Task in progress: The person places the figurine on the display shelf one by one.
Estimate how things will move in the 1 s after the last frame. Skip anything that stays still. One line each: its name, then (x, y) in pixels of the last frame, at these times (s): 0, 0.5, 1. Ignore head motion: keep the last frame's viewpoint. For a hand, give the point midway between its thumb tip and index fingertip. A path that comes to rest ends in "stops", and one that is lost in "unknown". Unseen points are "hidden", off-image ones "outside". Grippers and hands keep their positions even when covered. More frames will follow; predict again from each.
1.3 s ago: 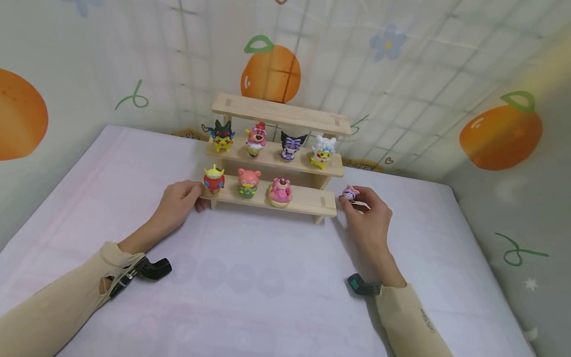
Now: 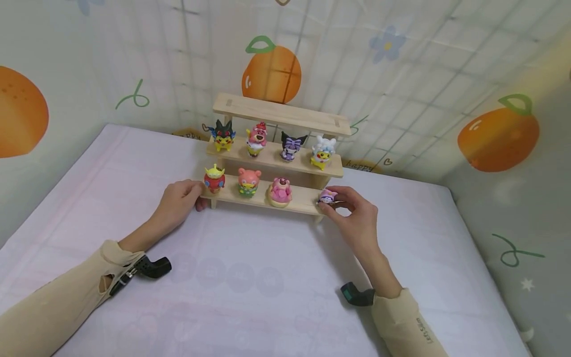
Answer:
small pink and purple figurine: (327, 197) (312, 196) (313, 196)
right hand: (340, 195) (328, 194) (329, 195)

